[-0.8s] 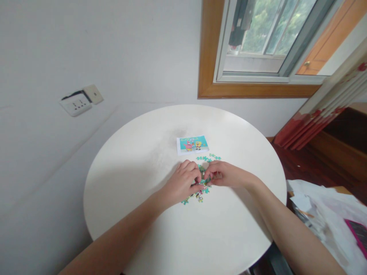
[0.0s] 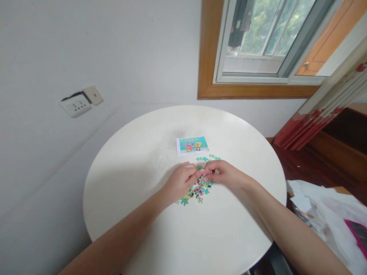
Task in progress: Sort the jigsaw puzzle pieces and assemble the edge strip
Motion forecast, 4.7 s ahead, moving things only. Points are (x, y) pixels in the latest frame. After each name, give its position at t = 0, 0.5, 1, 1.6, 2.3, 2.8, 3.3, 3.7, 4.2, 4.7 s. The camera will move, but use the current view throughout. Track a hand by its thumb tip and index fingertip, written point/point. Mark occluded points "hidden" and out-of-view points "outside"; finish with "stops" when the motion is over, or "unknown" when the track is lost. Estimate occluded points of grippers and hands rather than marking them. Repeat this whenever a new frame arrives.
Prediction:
teal puzzle piece: (205, 176) (218, 162) (219, 165) hidden hidden hidden hidden hidden hidden hidden
left hand: (202, 170)/(196, 184) (186, 158)/(184, 170) (188, 160)/(185, 172) (188, 160)/(185, 172) (190, 164)/(184, 171) (188, 167)/(186, 171) (185, 201)/(195, 188) (167, 191)/(178, 179) (176, 199)/(188, 185) (188, 209)/(198, 195)
right hand: (203, 178)/(205, 179) (218, 161)/(220, 165) (216, 165)/(221, 167) (215, 177)/(211, 175) (211, 173)/(215, 165) (216, 161)/(214, 157) (221, 199)/(205, 190) (223, 194)/(208, 185) (217, 198)/(205, 189) (208, 196)/(201, 182)

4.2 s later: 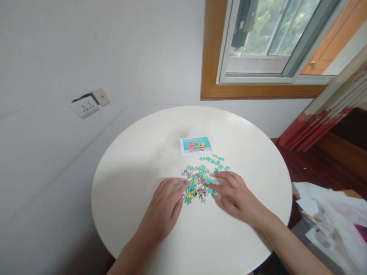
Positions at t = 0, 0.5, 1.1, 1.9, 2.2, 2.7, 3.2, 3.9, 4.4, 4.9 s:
left hand: (180, 197)/(191, 184) (191, 207)/(202, 195) (199, 210)/(209, 193) (197, 208)/(207, 195) (197, 209)/(206, 196) (197, 208)/(207, 195) (196, 208)/(207, 195) (194, 207)/(205, 193) stops
right hand: (221, 198)/(209, 189) (211, 195)/(204, 182) (220, 187)/(209, 180) (223, 185)/(212, 178) (222, 182)/(214, 175) (222, 178)/(217, 167) (223, 178)/(217, 168) (216, 186)/(206, 178) (228, 174)/(217, 169) (226, 178)/(216, 174)

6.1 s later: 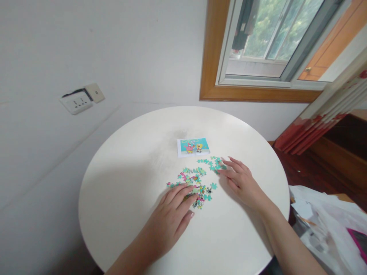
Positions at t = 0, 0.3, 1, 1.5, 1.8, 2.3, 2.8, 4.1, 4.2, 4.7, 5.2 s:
left hand: (189, 212)/(200, 198) (186, 207)/(196, 193) (178, 194)/(184, 185) (179, 188)/(181, 187) (184, 193)/(183, 190) (176, 191)/(178, 190) (178, 206)/(177, 200) (174, 190)/(179, 190) (175, 188)/(180, 187) (184, 193)/(184, 186) (184, 200)/(184, 188)
right hand: (229, 178)/(217, 173) (229, 178)/(218, 173) (226, 181)/(212, 173) (226, 181)/(211, 175) (226, 181)/(212, 176) (226, 181)/(212, 176) (226, 180)/(212, 176) (203, 198)/(189, 189) (201, 196)/(188, 188) (206, 193)/(191, 189) (209, 192)/(193, 188)

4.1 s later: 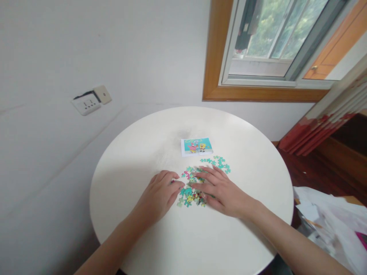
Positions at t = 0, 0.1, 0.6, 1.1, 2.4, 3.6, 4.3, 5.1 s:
left hand: (178, 188)/(183, 188) (179, 186)/(184, 186) (188, 191)/(188, 185) (187, 198)/(188, 186) (187, 195)/(186, 191) stops
right hand: (206, 196)/(193, 187) (204, 194)/(192, 186) (209, 192)/(194, 187) (212, 190)/(196, 186) (210, 188)/(200, 183) (211, 189)/(200, 185) (219, 185)/(208, 180) (226, 179)/(217, 173)

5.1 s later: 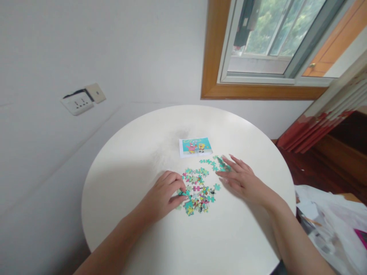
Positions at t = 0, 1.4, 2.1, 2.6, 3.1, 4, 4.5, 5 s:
light green puzzle piece: hidden hidden (205, 183) (222, 168) (221, 168) hidden hidden hidden
left hand: (186, 196)/(184, 193) (186, 196)/(184, 193) (187, 196)/(184, 193) (187, 196)/(185, 193) (186, 196)/(184, 193) (186, 195)/(185, 193) (185, 193)/(184, 192) (178, 183)/(181, 183)
right hand: (227, 181)/(217, 175) (217, 185)/(206, 178) (206, 187)/(204, 183) (224, 168)/(223, 169) (226, 167)/(222, 167) (231, 167)/(223, 165) stops

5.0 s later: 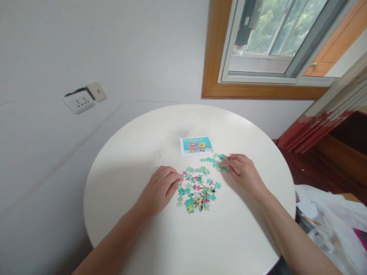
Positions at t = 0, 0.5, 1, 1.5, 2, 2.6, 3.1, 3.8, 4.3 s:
teal puzzle piece: (218, 186) (218, 186) (218, 186) (218, 186) (218, 186) (218, 186) (218, 186) (218, 187) (216, 177)
left hand: (178, 181)/(182, 182) (179, 205)/(178, 194) (182, 206)/(180, 196) (183, 207)/(180, 197) (183, 204)/(181, 201) (183, 205)/(185, 198) (179, 197)/(185, 195) (181, 196)/(180, 191) (181, 195)/(179, 191)
right hand: (230, 166)/(222, 164) (223, 178)/(214, 176) (225, 175)/(216, 173) (225, 174)/(216, 172) (225, 174)/(215, 172) (225, 174)/(216, 172) (228, 180)/(217, 181) (236, 189)/(218, 188) (233, 183)/(219, 178)

